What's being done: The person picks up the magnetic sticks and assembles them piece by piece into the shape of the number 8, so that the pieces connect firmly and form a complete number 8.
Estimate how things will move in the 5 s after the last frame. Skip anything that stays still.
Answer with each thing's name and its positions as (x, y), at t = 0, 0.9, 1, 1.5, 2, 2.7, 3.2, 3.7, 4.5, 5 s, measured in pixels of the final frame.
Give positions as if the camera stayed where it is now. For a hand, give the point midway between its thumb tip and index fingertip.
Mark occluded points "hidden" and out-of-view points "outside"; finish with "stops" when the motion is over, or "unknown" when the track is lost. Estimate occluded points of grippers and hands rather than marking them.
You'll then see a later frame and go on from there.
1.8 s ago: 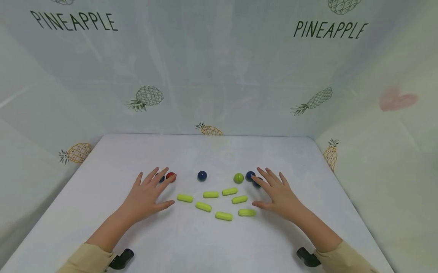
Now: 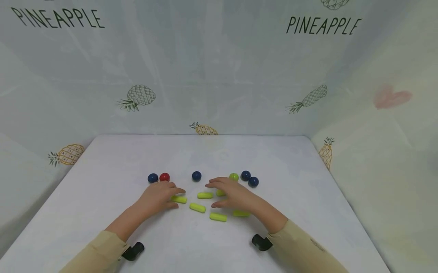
lime green magnetic stick: (179, 199) (179, 198) (180, 197) (184, 189) (184, 183) (184, 181) (183, 178) stops
left hand: (180, 204) (178, 203) (179, 202) (182, 193) (183, 187) (180, 185) (178, 182) (181, 180) (170, 181) (164, 184)
right hand: (209, 199) (201, 196) (200, 194) (199, 183) (196, 178) stops

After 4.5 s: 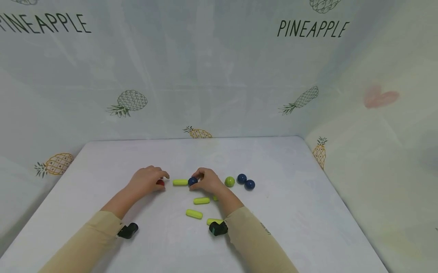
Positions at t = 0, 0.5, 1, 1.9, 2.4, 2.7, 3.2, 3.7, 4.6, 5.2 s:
lime green magnetic stick: (180, 182) (180, 183) (180, 183) (180, 183) (180, 183) (180, 183) (180, 183) (183, 182) (188, 179) (187, 181)
dark blue magnetic ball: (192, 182) (192, 182) (192, 182) (192, 181) (193, 181) (193, 182) (192, 182) (195, 179) (200, 177) (199, 179)
red magnetic ball: (160, 184) (158, 185) (158, 184) (164, 183) (168, 183) (168, 183) (168, 183) (170, 182) (176, 180) (175, 182)
left hand: (164, 187) (159, 190) (157, 189) (163, 188) (166, 187) (167, 187) (167, 187) (170, 185) (177, 182) (178, 184)
right hand: (190, 185) (190, 185) (190, 185) (189, 185) (189, 185) (189, 185) (189, 184) (194, 180) (191, 205) (189, 219)

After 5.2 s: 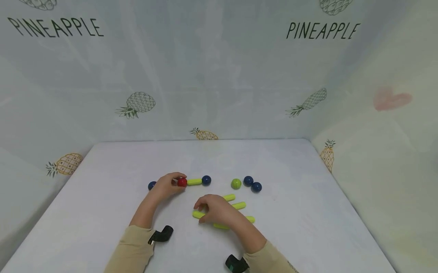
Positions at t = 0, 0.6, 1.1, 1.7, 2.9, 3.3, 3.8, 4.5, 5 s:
lime green magnetic stick: (200, 215) (200, 215) (195, 209) (187, 200) (183, 196) stops
right hand: (196, 220) (197, 220) (193, 213) (186, 204) (180, 195) (180, 195) (187, 192) (197, 188) (202, 186)

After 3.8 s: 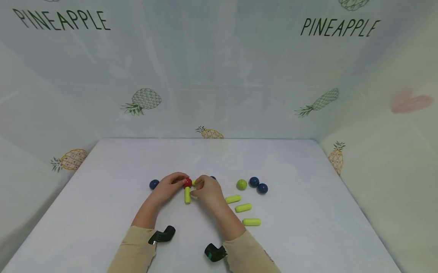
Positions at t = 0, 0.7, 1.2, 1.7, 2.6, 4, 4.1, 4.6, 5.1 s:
dark blue magnetic ball: (154, 184) (154, 184) (154, 184) (154, 184) hidden (158, 188) (159, 188) (168, 196) (175, 201)
left hand: (186, 181) (186, 181) (186, 181) (186, 181) (167, 177) (158, 191) (159, 192) (169, 200) (176, 206)
right hand: (192, 192) (203, 188) (207, 186) (210, 185) stops

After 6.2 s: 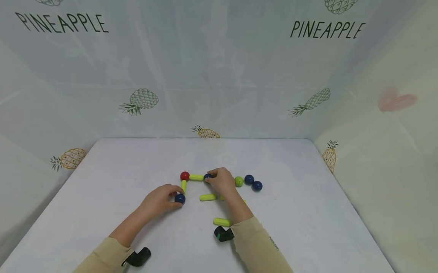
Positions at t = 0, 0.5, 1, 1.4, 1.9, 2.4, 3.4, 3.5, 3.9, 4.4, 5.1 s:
left hand: (182, 204) (184, 203) (184, 204) (184, 203) (188, 200) (189, 197) (189, 179) stops
right hand: (207, 179) (206, 179) (206, 178) (207, 178) (208, 183) (209, 197) (211, 201) (211, 200) (211, 201) (207, 201) (204, 199)

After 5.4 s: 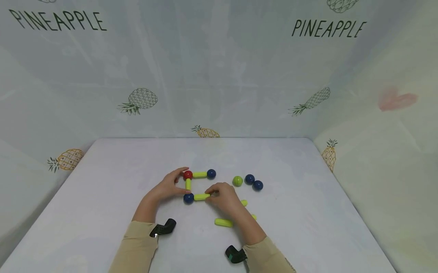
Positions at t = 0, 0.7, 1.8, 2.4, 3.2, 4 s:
lime green magnetic ball: (237, 181) (237, 181) (237, 181) (236, 181) (230, 183) (218, 188)
right hand: (205, 199) (211, 194) (234, 182) (235, 182) (228, 185) (216, 190)

